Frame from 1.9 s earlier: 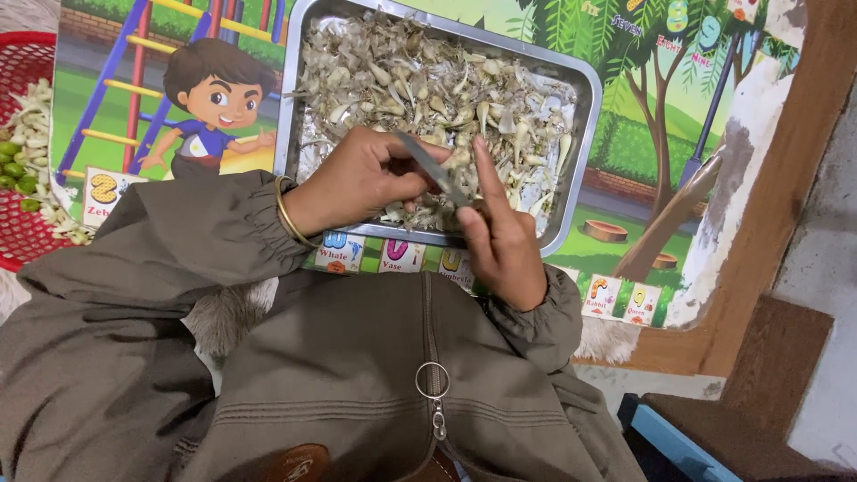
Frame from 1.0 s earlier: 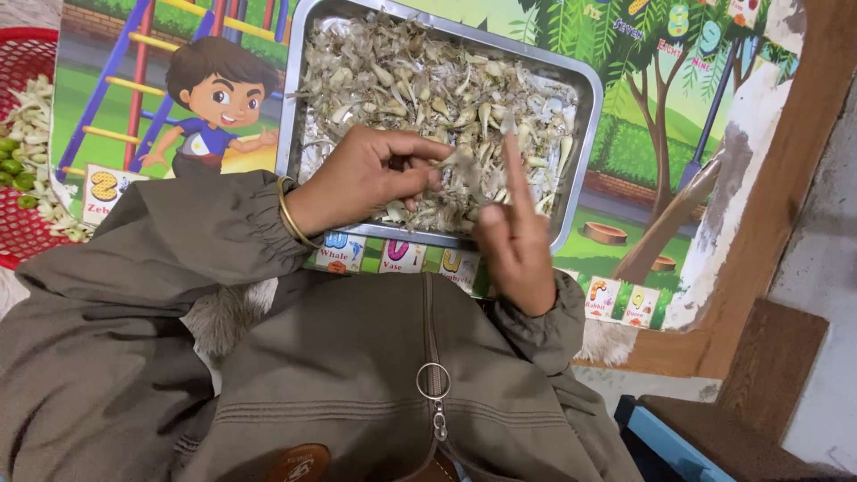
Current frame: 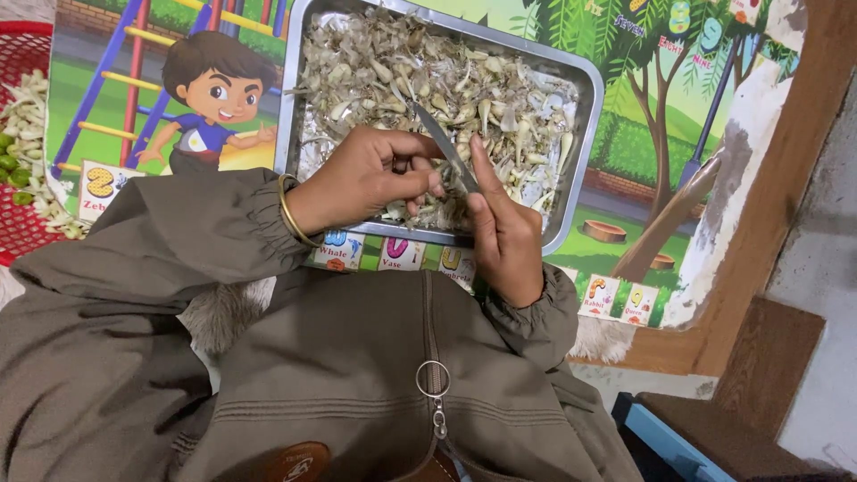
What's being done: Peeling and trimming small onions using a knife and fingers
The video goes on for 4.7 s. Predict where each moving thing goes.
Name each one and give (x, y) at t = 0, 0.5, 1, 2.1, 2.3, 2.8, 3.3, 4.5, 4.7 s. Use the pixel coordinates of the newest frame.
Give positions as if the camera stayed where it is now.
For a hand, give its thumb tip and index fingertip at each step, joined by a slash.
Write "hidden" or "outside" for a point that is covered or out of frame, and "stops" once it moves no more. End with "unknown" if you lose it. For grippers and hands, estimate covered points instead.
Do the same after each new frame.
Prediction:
small knife with yellow handle: (461, 171) (459, 170) (461, 185) (466, 191) (486, 188) (489, 180) (509, 196) (465, 176) (484, 180)
small white onion: (439, 165) (440, 163) (460, 152) (465, 161) (464, 165) (456, 170) (468, 203) (445, 156) (452, 155)
left hand: (430, 181)/(447, 160) (433, 180)/(449, 163) (430, 174)/(458, 155) (429, 182)/(461, 165) (431, 187)/(462, 169) (433, 187)/(460, 161) (428, 209)/(470, 191) (429, 169)/(444, 171) (425, 167)/(452, 150)
right hand: (474, 189)/(472, 130) (473, 194)/(470, 146) (475, 208)/(509, 140) (482, 206)/(497, 142) (494, 204)/(487, 151) (504, 206)/(491, 160) (531, 206)/(485, 169) (475, 200)/(482, 145) (492, 198)/(478, 146)

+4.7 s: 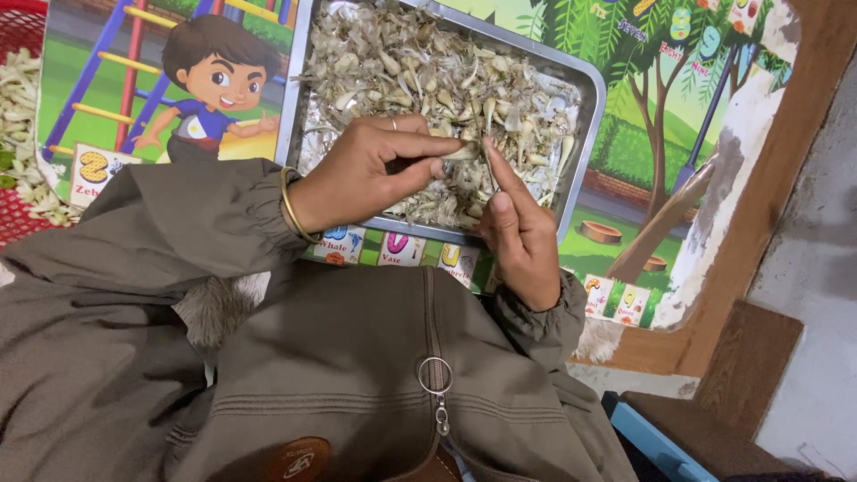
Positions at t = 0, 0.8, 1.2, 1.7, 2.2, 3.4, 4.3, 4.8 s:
small knife with yellow handle: (491, 179) (458, 186) (467, 187) (494, 180) (464, 184) (457, 191) (475, 185) (540, 148)
small white onion: (459, 153) (462, 158) (462, 158) (463, 165) (464, 161) (461, 166) (454, 186) (461, 158)
left hand: (431, 164)/(460, 147) (434, 176)/(462, 153) (435, 178)/(462, 154) (439, 179)/(464, 155) (438, 180)/(464, 164) (439, 192)/(464, 166) (433, 204)/(462, 175) (432, 178)/(459, 160)
right hand: (499, 197)/(487, 144) (471, 205)/(488, 136) (475, 205)/(482, 150) (505, 200)/(494, 147) (476, 205)/(480, 144) (474, 216)/(481, 154) (500, 217)/(480, 174) (541, 176)/(538, 140)

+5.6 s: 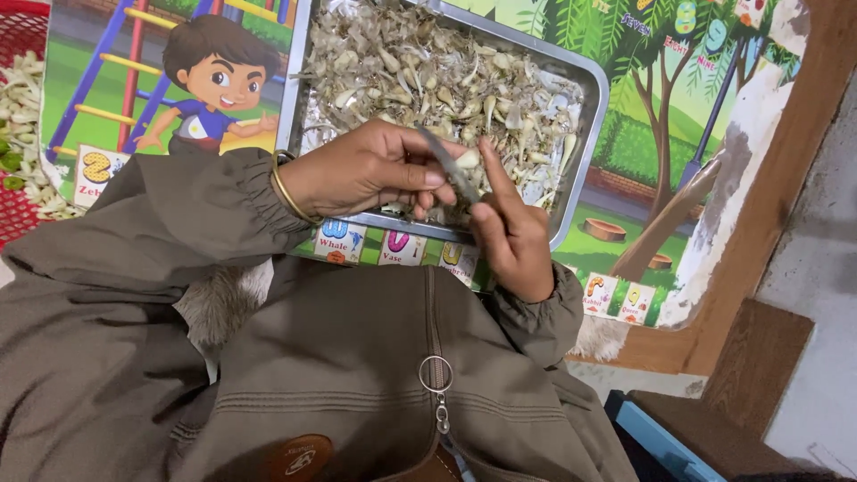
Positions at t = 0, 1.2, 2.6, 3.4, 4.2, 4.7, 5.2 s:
small knife with yellow handle: (462, 183) (457, 184) (493, 202) (495, 187) (486, 179) (489, 176) (502, 154)
small white onion: (465, 161) (465, 159) (461, 182) (459, 184) (466, 165) (465, 159) (456, 157)
left hand: (433, 176)/(467, 153) (431, 176)/(462, 162) (441, 193)/(461, 176) (434, 184)/(454, 180) (434, 177)/(463, 168) (435, 169)/(462, 165) (435, 165)/(460, 156)
right hand: (477, 205)/(487, 144) (470, 200)/(486, 134) (507, 221)/(481, 166) (511, 197)/(476, 160) (501, 199)/(488, 146) (503, 199)/(490, 146) (511, 180)/(508, 145)

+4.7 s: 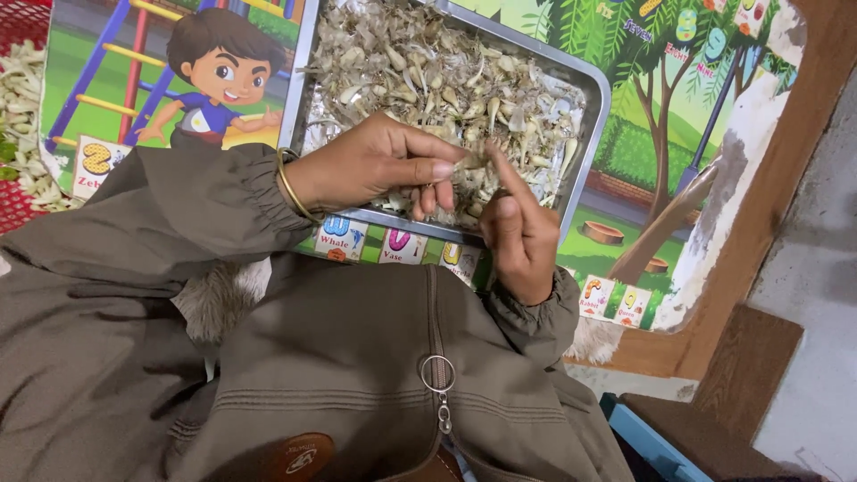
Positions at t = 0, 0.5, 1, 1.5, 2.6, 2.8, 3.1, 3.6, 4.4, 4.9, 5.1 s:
small knife with yellow handle: (493, 178) (505, 156) (461, 163) (477, 172) (554, 157) (523, 164) (462, 187) (468, 182) (468, 196) (477, 202) (528, 167)
small white onion: (469, 161) (460, 158) (454, 164) (454, 161) (454, 173) (455, 164) (449, 171) (456, 165) (453, 179) (457, 197) (460, 186)
left hand: (439, 169)/(465, 166) (439, 166)/(464, 158) (439, 173)/(460, 172) (435, 171)/(460, 160) (448, 181)/(458, 183) (449, 175)/(458, 172) (444, 183)/(452, 173) (447, 173)/(445, 173) (447, 181)/(453, 197) (441, 200)/(460, 202) (444, 188)/(462, 187)
right hand: (506, 201)/(494, 149) (513, 183)/(511, 148) (475, 193)/(474, 154) (488, 201)/(499, 142) (556, 182)/(560, 139) (532, 189)/(526, 167) (476, 208)/(475, 152) (480, 197)/(472, 158) (485, 219)/(474, 173) (495, 222)/(480, 188) (536, 188)/(520, 152)

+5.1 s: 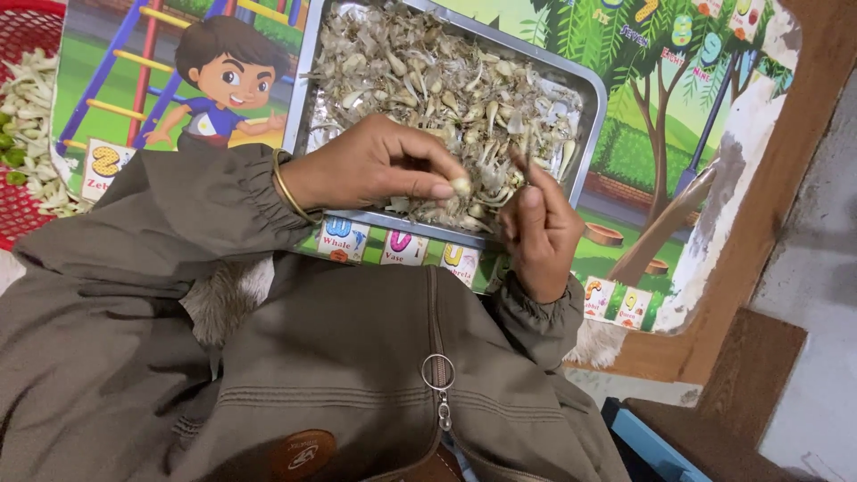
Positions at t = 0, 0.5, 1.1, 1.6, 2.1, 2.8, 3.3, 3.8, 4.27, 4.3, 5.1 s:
small knife with yellow handle: (526, 167) (468, 193) (470, 182) (500, 179) (485, 184) (471, 190) (478, 184) (479, 184) (503, 170) (507, 162) (504, 197)
small white onion: (459, 186) (458, 171) (457, 171) (464, 150) (465, 168) (461, 168) (463, 168) (464, 169) (468, 187) (466, 179) (447, 136)
left hand: (443, 188)/(461, 187) (444, 177)/(438, 177) (448, 177)/(439, 180) (446, 163)/(465, 137) (450, 181)/(474, 159) (443, 179)/(460, 178) (448, 180)/(457, 184) (443, 178)/(456, 183) (446, 186)/(470, 188) (445, 186)/(471, 188) (440, 145)/(462, 111)
right hand: (535, 188)/(519, 152) (480, 222)/(474, 167) (476, 210)/(477, 168) (509, 196)/(516, 146) (494, 206)/(484, 157) (483, 211)/(486, 157) (489, 204)/(478, 157) (488, 207)/(478, 161) (506, 190)/(505, 144) (508, 186)/(510, 140) (506, 204)/(491, 157)

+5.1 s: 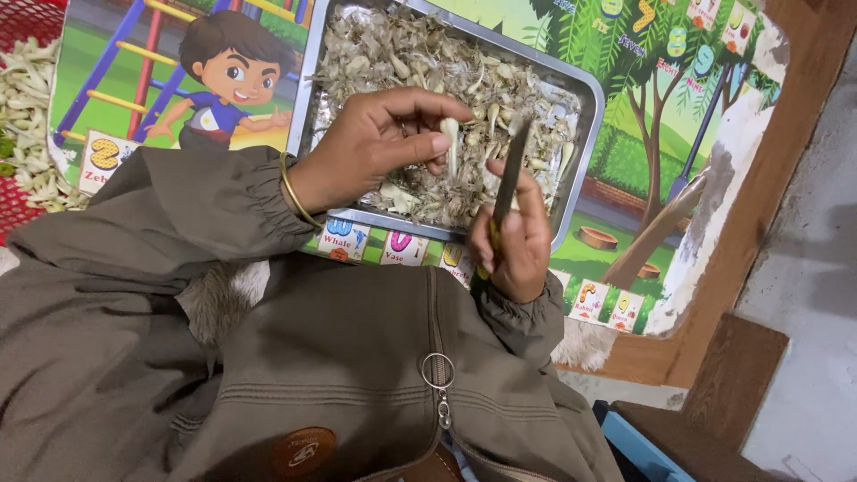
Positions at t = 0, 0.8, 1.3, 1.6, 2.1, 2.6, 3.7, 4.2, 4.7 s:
small knife with yellow handle: (503, 201) (468, 183) (512, 186) (481, 190) (466, 193) (517, 181) hidden (283, 164) (279, 160)
small white onion: (450, 139) (458, 173) (456, 160) (469, 175) (470, 166) (467, 177) (241, 146) hidden hidden
left hand: (442, 149)/(465, 116) (448, 180)/(446, 159) (451, 173)/(458, 147) (447, 179)/(464, 172) (450, 187)/(470, 172) (447, 187)/(474, 174) (256, 169)/(253, 149) (250, 169)/(256, 146) (253, 172)/(259, 145)
right hand: (506, 207)/(492, 161) (483, 201)/(484, 155) (515, 200)/(514, 149) (487, 206)/(482, 158) (475, 207)/(501, 147) (520, 197)/(527, 142) (367, 227)/(334, 158) (354, 213)/(305, 162) (344, 211)/(300, 157)

